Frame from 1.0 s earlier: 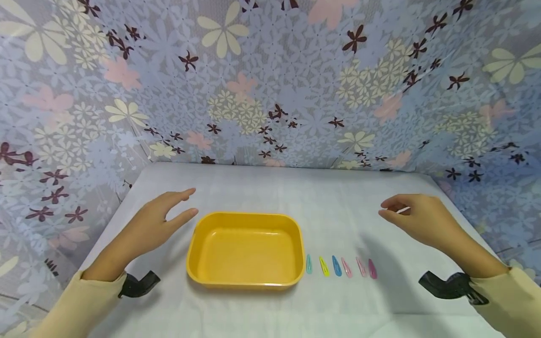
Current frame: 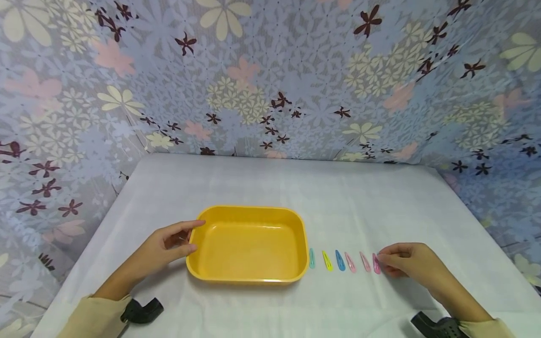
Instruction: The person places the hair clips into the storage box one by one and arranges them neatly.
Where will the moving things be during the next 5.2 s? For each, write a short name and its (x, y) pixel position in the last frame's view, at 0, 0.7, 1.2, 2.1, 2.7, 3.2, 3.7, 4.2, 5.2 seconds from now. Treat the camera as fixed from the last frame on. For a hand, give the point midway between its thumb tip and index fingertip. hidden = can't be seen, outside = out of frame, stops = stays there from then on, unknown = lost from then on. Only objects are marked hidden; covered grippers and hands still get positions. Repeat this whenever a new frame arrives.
dark pink hair clip: (376, 264) (377, 264) (378, 266) (378, 266) (378, 265) (376, 263) (374, 254) (356, 244) (291, 232)
right hand: (382, 255) (378, 258) (379, 259) (378, 256) (379, 255) (378, 252) (376, 244) (359, 234) (296, 225)

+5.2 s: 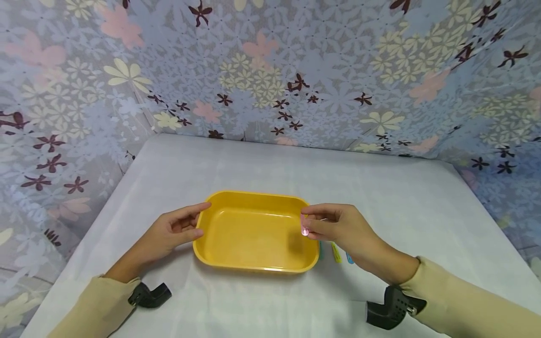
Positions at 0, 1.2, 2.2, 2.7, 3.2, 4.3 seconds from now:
dark pink hair clip: (304, 225) (237, 233) (221, 238) stops
right hand: (309, 218) (242, 225) (225, 231) (226, 232) (227, 231) (344, 198)

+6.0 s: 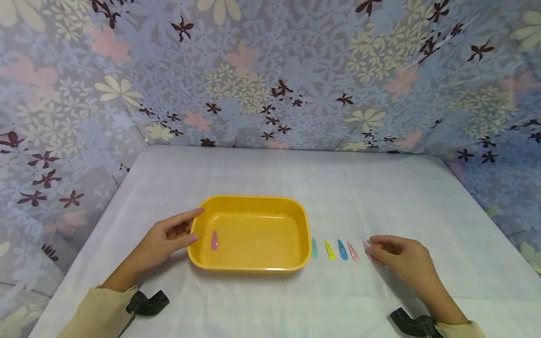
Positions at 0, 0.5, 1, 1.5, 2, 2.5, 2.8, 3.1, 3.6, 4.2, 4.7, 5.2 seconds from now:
light pink hair clip: (367, 250) (368, 249) (367, 250) (368, 252) (368, 252) (370, 251) (370, 251) (370, 250) (371, 251) (369, 247) (360, 241) (340, 229)
right hand: (372, 243) (371, 247) (368, 248) (367, 248) (368, 247) (370, 246) (371, 245) (371, 244) (372, 244) (371, 239) (361, 232) (343, 223)

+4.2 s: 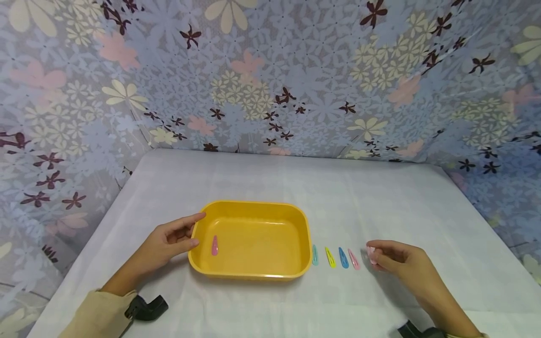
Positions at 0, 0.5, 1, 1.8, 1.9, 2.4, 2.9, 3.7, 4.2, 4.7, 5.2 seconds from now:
light pink hair clip: (371, 255) (362, 249) (343, 237) (307, 233) (304, 232) (284, 235) (262, 235) (230, 245) (223, 245) stops
right hand: (373, 247) (363, 240) (344, 230) (311, 228) (308, 227) (288, 230) (266, 231) (234, 241) (228, 241) (228, 243) (230, 246)

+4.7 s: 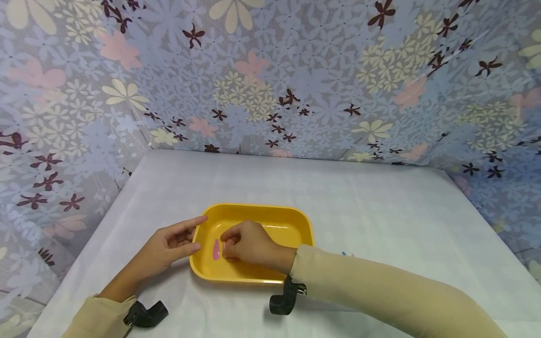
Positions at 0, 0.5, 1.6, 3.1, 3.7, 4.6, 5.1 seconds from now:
light pink hair clip: (353, 255) (353, 255) (353, 255) (364, 265) stops
right hand: (229, 246) (231, 249) (373, 234) (364, 262) stops

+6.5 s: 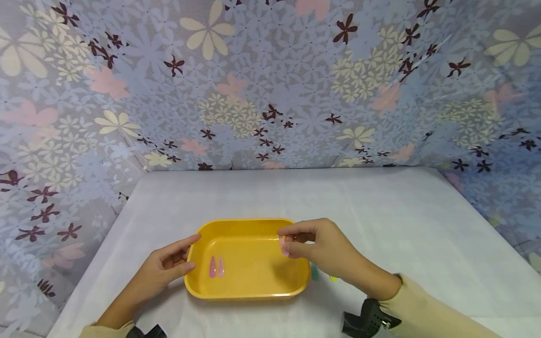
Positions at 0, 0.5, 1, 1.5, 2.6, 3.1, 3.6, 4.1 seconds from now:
light pink hair clip: (284, 245) (260, 250) (242, 257) (235, 264) (230, 268) stops
right hand: (287, 240) (263, 245) (245, 251) (238, 259) (234, 264) (246, 237) (312, 219) (353, 252)

